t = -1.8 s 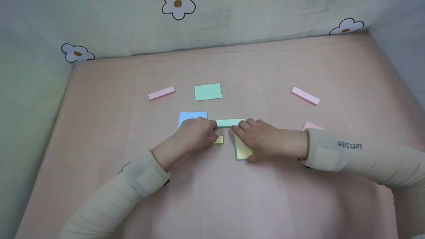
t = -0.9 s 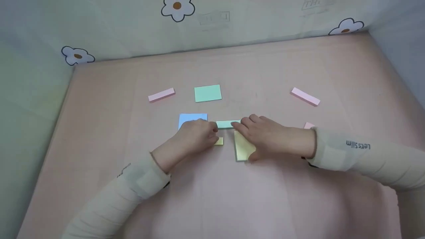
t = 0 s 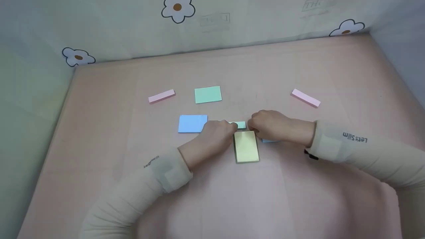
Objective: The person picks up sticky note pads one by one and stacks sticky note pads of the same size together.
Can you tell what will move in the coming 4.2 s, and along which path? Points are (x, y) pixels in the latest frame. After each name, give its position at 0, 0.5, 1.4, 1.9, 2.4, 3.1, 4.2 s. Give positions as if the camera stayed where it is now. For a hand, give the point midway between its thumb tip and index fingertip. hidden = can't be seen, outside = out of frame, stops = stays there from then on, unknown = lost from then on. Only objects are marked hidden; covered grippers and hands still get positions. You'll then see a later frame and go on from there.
left hand: (228, 133) (230, 133) (228, 133) (228, 133) (228, 133) (224, 138) (236, 162)
right hand: (253, 134) (254, 134) (253, 133) (251, 133) (252, 133) (259, 135) (257, 160)

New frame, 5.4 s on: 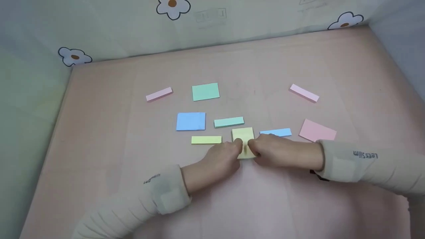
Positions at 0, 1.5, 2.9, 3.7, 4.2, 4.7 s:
left hand: (233, 157) (228, 168) (230, 164) (231, 164) (211, 149) (163, 133)
right hand: (258, 156) (238, 146) (237, 146) (237, 144) (258, 107) (320, 108)

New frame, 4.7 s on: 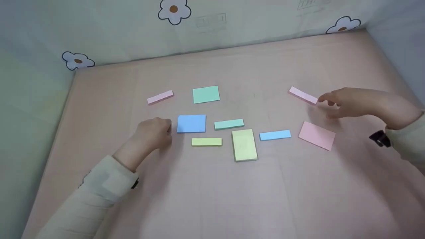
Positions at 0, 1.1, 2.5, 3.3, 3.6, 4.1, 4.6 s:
wide pink sticky note pad: (317, 136) (306, 127) (279, 111) (265, 113) (264, 112) (260, 112) (259, 110)
left hand: (164, 135) (167, 139) (169, 140) (190, 125) (192, 126) stops
right hand: (318, 110) (302, 128) (279, 111) (261, 115) (259, 115) (256, 114) (253, 112)

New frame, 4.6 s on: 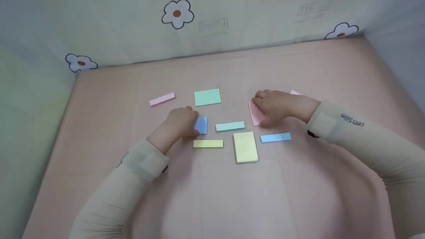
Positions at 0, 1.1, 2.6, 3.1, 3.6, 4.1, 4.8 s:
wide pink sticky note pad: (260, 113) (260, 114) (246, 145) stops
left hand: (195, 129) (194, 128) (193, 128) (207, 133) (216, 140) (216, 141) (222, 154)
right hand: (254, 115) (252, 119) (241, 149) (240, 149) (239, 149) (236, 149) (239, 145)

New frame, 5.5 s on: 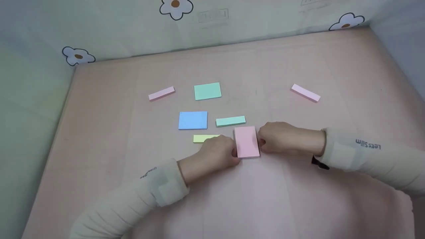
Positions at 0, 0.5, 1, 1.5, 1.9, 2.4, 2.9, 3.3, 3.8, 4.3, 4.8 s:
left hand: (233, 163) (234, 163) (233, 163) (234, 161) (233, 162) (233, 162) (232, 163) (233, 162) (234, 162) (227, 157) (205, 142)
right hand: (266, 150) (261, 152) (264, 156) (267, 155) (268, 156) (267, 155) (267, 156) (263, 157) (262, 158) (258, 140) (241, 142)

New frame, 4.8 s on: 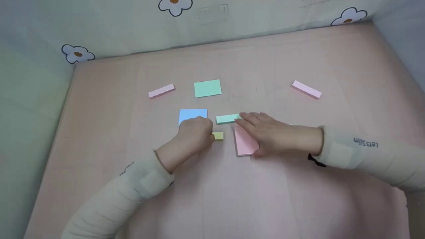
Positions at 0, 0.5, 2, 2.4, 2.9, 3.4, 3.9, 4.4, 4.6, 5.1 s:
left hand: (205, 139) (202, 138) (214, 147) (223, 156) (227, 156) stops
right hand: (242, 139) (233, 143) (248, 138) (251, 130) (247, 130) stops

